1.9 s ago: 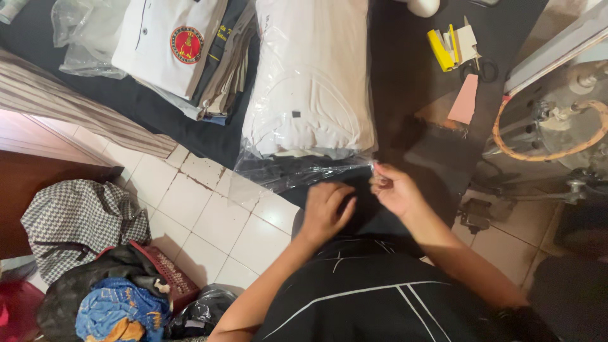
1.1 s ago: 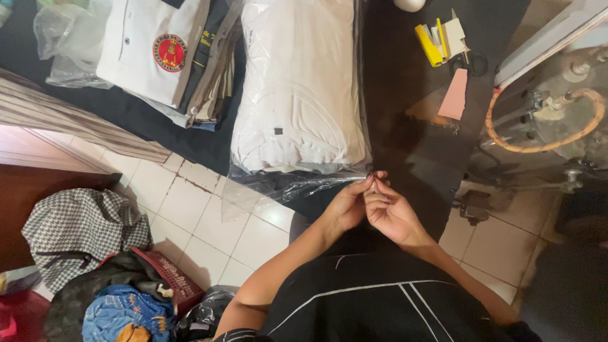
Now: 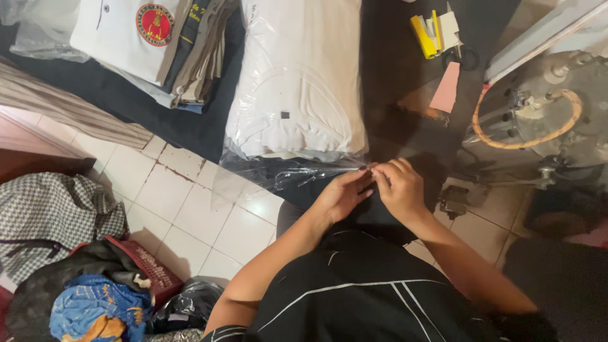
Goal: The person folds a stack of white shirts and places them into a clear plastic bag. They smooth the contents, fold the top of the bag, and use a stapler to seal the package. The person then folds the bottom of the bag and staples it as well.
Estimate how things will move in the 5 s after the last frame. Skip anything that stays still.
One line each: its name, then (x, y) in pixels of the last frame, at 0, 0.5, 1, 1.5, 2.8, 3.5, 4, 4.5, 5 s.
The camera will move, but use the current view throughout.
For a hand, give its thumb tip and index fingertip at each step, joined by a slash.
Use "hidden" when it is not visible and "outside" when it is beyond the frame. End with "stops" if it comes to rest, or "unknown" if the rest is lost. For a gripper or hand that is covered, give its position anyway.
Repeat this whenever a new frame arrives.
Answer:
clear plastic bag of folded white shirts: (300, 74) (299, 82) (302, 84) (303, 82) (304, 87) (305, 85) (307, 81) (306, 76) (303, 75)
left hand: (361, 172)/(371, 169) (364, 181)/(377, 176) (363, 175)/(372, 178) (356, 172)/(363, 172) (363, 183)/(375, 176) (360, 170)/(369, 170) (364, 173)/(373, 172) (347, 189)/(359, 173) (340, 174)/(351, 161)
right hand: (376, 171)/(378, 172) (375, 186)/(379, 193) (380, 187)/(374, 192) (367, 179)/(363, 174) (380, 181)/(383, 182) (371, 187)/(366, 179) (378, 172)/(377, 166) (380, 169)/(376, 172) (373, 170)/(372, 176)

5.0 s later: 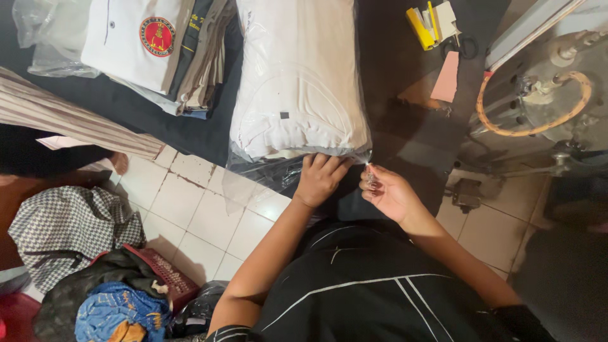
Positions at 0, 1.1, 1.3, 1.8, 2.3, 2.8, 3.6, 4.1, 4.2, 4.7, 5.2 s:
left hand: (341, 172)/(351, 159) (335, 183)/(342, 174) (337, 183)/(345, 176) (334, 178)/(346, 169) (336, 177)/(336, 162) (330, 172)/(335, 163) (330, 188)/(336, 179) (337, 180)/(345, 166) (339, 179)/(346, 168) (344, 187)/(349, 178) (341, 184)/(346, 170)

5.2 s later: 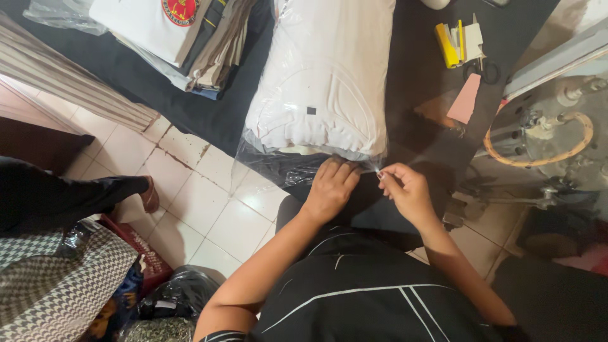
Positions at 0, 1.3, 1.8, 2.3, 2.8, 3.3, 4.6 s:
clear plastic bag of folded white shirts: (326, 70) (326, 66) (326, 67) (325, 69) (326, 66) (330, 64) (330, 59)
left hand: (352, 181)/(359, 168) (351, 185)/(360, 176) (351, 174)/(361, 166) (353, 165)/(362, 155) (356, 166)/(359, 162) (361, 167)/(369, 155) (356, 166)/(368, 153)
right hand: (381, 174)/(379, 176) (366, 172)/(362, 166) (370, 176)/(376, 163) (365, 164)/(375, 156) (373, 162)/(372, 160) stops

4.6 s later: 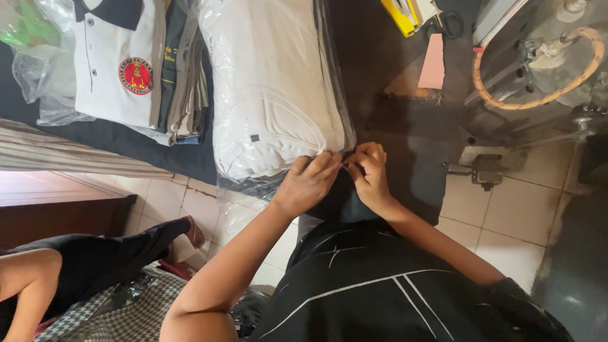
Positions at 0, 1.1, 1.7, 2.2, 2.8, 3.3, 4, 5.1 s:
clear plastic bag of folded white shirts: (273, 84) (271, 85) (272, 86) (274, 88) (269, 80) (263, 74) (263, 78) (262, 83)
yellow stapler: (402, 15) (402, 15) (402, 15) (402, 15) (402, 15) (402, 15) (393, 41) (344, 172)
left hand: (328, 175)/(336, 159) (329, 171)/(334, 156) (321, 185)/(335, 168) (315, 202)/(324, 190) (324, 177)/(333, 160) (331, 167)/(338, 152) (332, 167)/(336, 153) (329, 164)/(337, 147)
right hand: (344, 164)/(347, 162) (338, 167)/(343, 163) (340, 168)/(338, 164) (338, 167)/(339, 168) (338, 170)/(342, 166) (358, 150)/(362, 149) (391, 54)/(409, 20) (335, 175)/(343, 150)

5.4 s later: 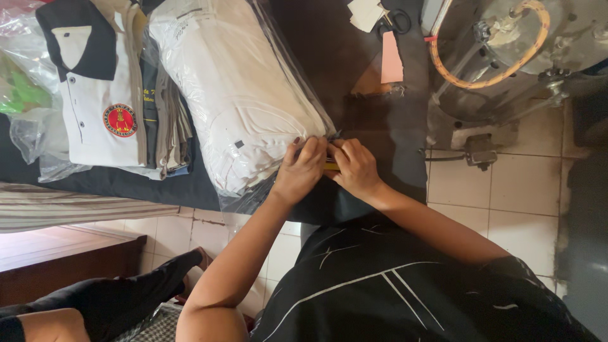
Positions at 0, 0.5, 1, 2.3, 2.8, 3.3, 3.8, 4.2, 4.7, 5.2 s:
yellow stapler: (333, 163) (332, 157) (331, 151) hidden (372, 128) (385, 126) stops
left hand: (317, 158)/(320, 144) (318, 158)/(319, 144) (312, 161)/(319, 142) (315, 167)/(326, 143) (284, 202)/(286, 190) (264, 221)/(228, 213) (255, 223)/(230, 221) (253, 218)/(232, 214) (247, 214)/(238, 210) (237, 220)/(224, 214)
right hand: (325, 170)/(328, 146) (327, 157)/(328, 143) (327, 157)/(329, 145) (324, 155)/(327, 143) (361, 136)/(365, 103) (322, 148)/(326, 144) (333, 161)/(331, 152) (338, 178)/(334, 171) (322, 181)/(318, 170) (294, 198)/(300, 181)

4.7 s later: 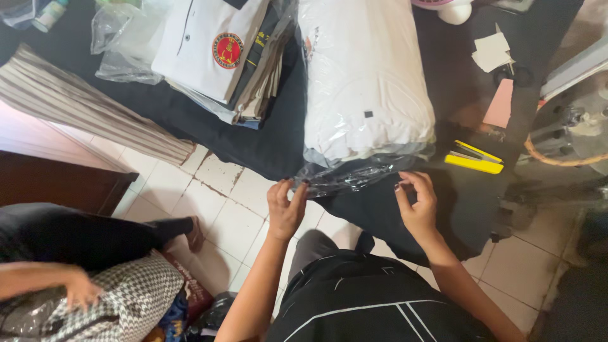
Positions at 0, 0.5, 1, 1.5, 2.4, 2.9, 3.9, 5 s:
clear plastic bag of folded white shirts: (364, 72) (360, 74) (361, 81) (347, 79) (356, 73) (358, 76) (363, 67) (347, 71)
left hand: (305, 191)/(304, 183) (298, 192)/(293, 182) (298, 216)/(294, 212) (294, 221)/(291, 219) (339, 178)/(325, 180) (332, 194)/(326, 194) (344, 189)/(328, 185) (326, 188)/(322, 188)
right hand: (399, 186)/(402, 173) (355, 193)/(365, 179) (356, 200)/(357, 195) (315, 203)/(306, 184) (311, 198)/(310, 200) (327, 179)/(319, 190) (332, 178)/(332, 174) (378, 190)/(389, 176)

